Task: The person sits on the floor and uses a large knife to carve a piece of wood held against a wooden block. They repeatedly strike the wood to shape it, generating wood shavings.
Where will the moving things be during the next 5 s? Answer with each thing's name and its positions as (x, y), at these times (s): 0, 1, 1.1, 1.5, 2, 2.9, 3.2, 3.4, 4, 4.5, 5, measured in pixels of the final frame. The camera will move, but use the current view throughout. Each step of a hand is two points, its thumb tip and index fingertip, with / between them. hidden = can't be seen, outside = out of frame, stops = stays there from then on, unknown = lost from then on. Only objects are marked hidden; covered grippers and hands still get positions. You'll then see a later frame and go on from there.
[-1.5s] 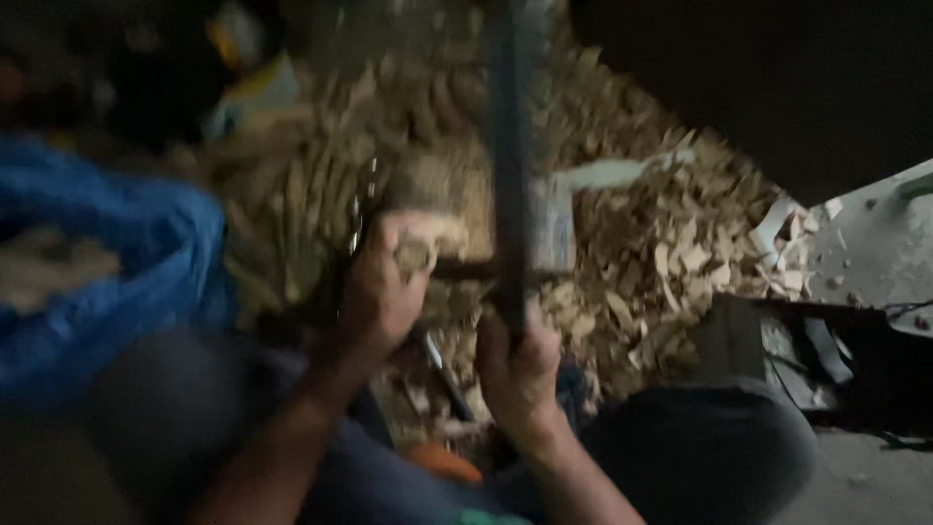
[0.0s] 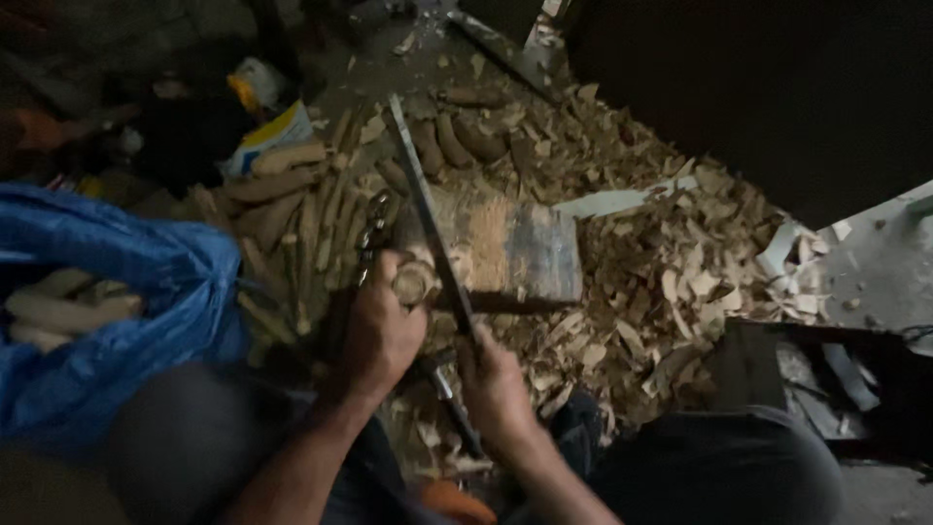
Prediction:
large knife with orange handle: (449, 277) (482, 230) (505, 227) (508, 229) (495, 232) (451, 252) (443, 261) stops
left hand: (423, 289)/(411, 262) (429, 282)/(410, 246) (429, 278)/(409, 242) (428, 276)/(409, 238) (430, 279)/(410, 245) (422, 286)/(421, 237) (442, 283)/(430, 254) (427, 289)/(431, 260) (423, 299)/(426, 263) (429, 293)/(425, 259) (430, 309)/(430, 259)
right hand: (465, 335)/(464, 321) (483, 329)/(479, 329) (477, 334)/(474, 351) (487, 336)/(483, 323) (473, 342)/(467, 335) (473, 343)/(463, 327) (465, 347)/(458, 333) (463, 343)/(456, 328) (457, 333)/(456, 334) stops

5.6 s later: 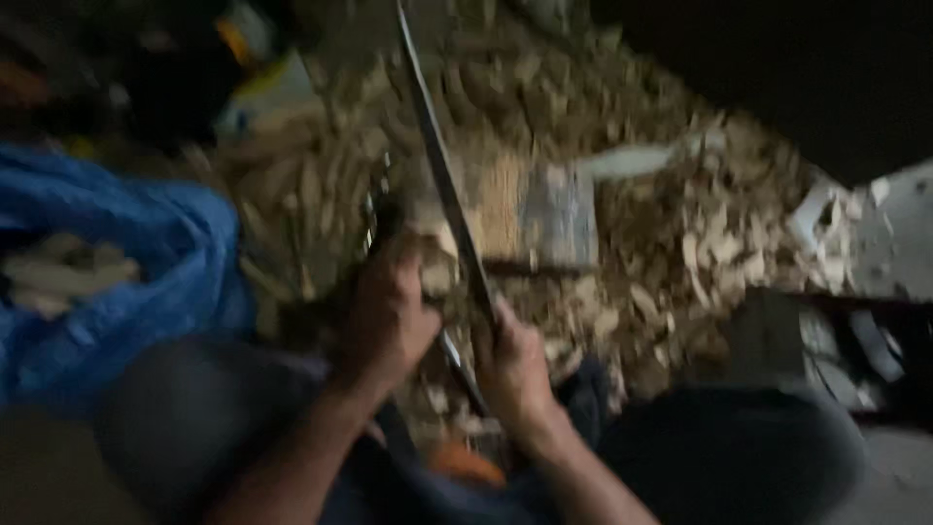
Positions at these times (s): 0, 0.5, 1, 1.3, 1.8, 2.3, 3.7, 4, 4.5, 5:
large knife with orange handle: (462, 236) (463, 238) (458, 243) (459, 258) (457, 256) (451, 239) (441, 253) (450, 248) (456, 249) (468, 238)
partly carved wooden handle piece: (434, 262) (440, 271) (442, 278) (440, 286) (422, 286) (421, 271) (420, 274) (424, 268) (428, 275) (430, 260)
left hand: (427, 297)/(435, 234) (444, 292)/(443, 243) (438, 296)/(445, 245) (439, 304)/(439, 252) (433, 289)/(421, 254) (421, 281)/(419, 240) (412, 282)/(411, 258) (418, 288)/(417, 244) (425, 297)/(424, 242) (435, 280)/(432, 246)
right hand: (482, 310)/(479, 294) (475, 316)/(473, 313) (475, 323)/(475, 318) (474, 326)/(474, 316) (474, 342)/(468, 333) (479, 328)/(473, 313) (464, 315)/(461, 297) (469, 315)/(465, 299) (470, 324)/(467, 323) (471, 320)/(465, 310)

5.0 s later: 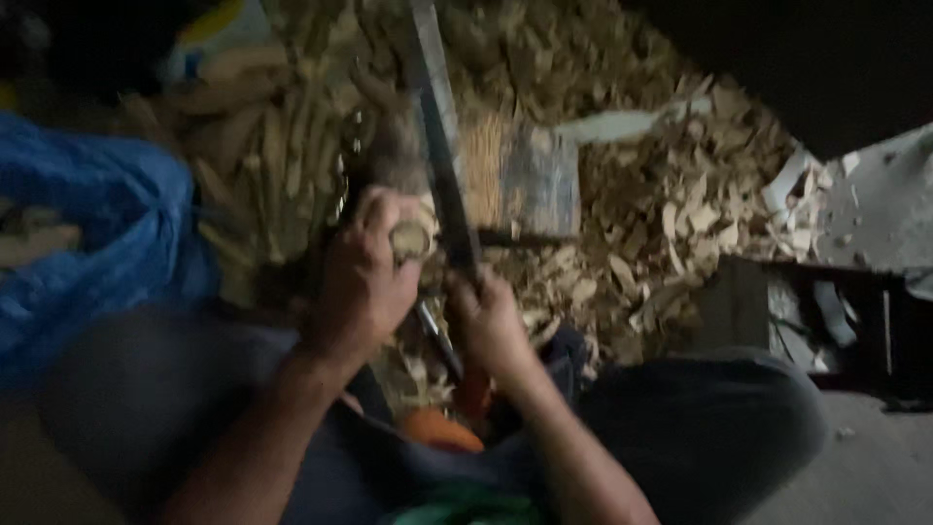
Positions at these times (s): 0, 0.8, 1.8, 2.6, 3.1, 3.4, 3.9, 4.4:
large knife with orange handle: (452, 209) (509, 190) (461, 235) (449, 199) (446, 199) (453, 204) (467, 227) (451, 244)
partly carved wooden handle piece: (413, 233) (404, 225) (404, 214) (424, 234) (423, 235) (434, 238) (437, 241) (428, 244)
left hand: (418, 254)/(414, 218) (400, 251)/(398, 205) (429, 227)/(417, 182) (445, 226)/(430, 191) (435, 233)/(431, 193) (413, 246)/(430, 190) (406, 276)/(423, 228) (422, 244)/(419, 206)
right hand: (456, 294)/(450, 283) (494, 268)/(488, 258) (449, 296)/(442, 306) (470, 293)/(456, 262) (467, 293)/(453, 261) (466, 287)/(462, 286) (456, 309)/(454, 290) (460, 302)/(464, 295)

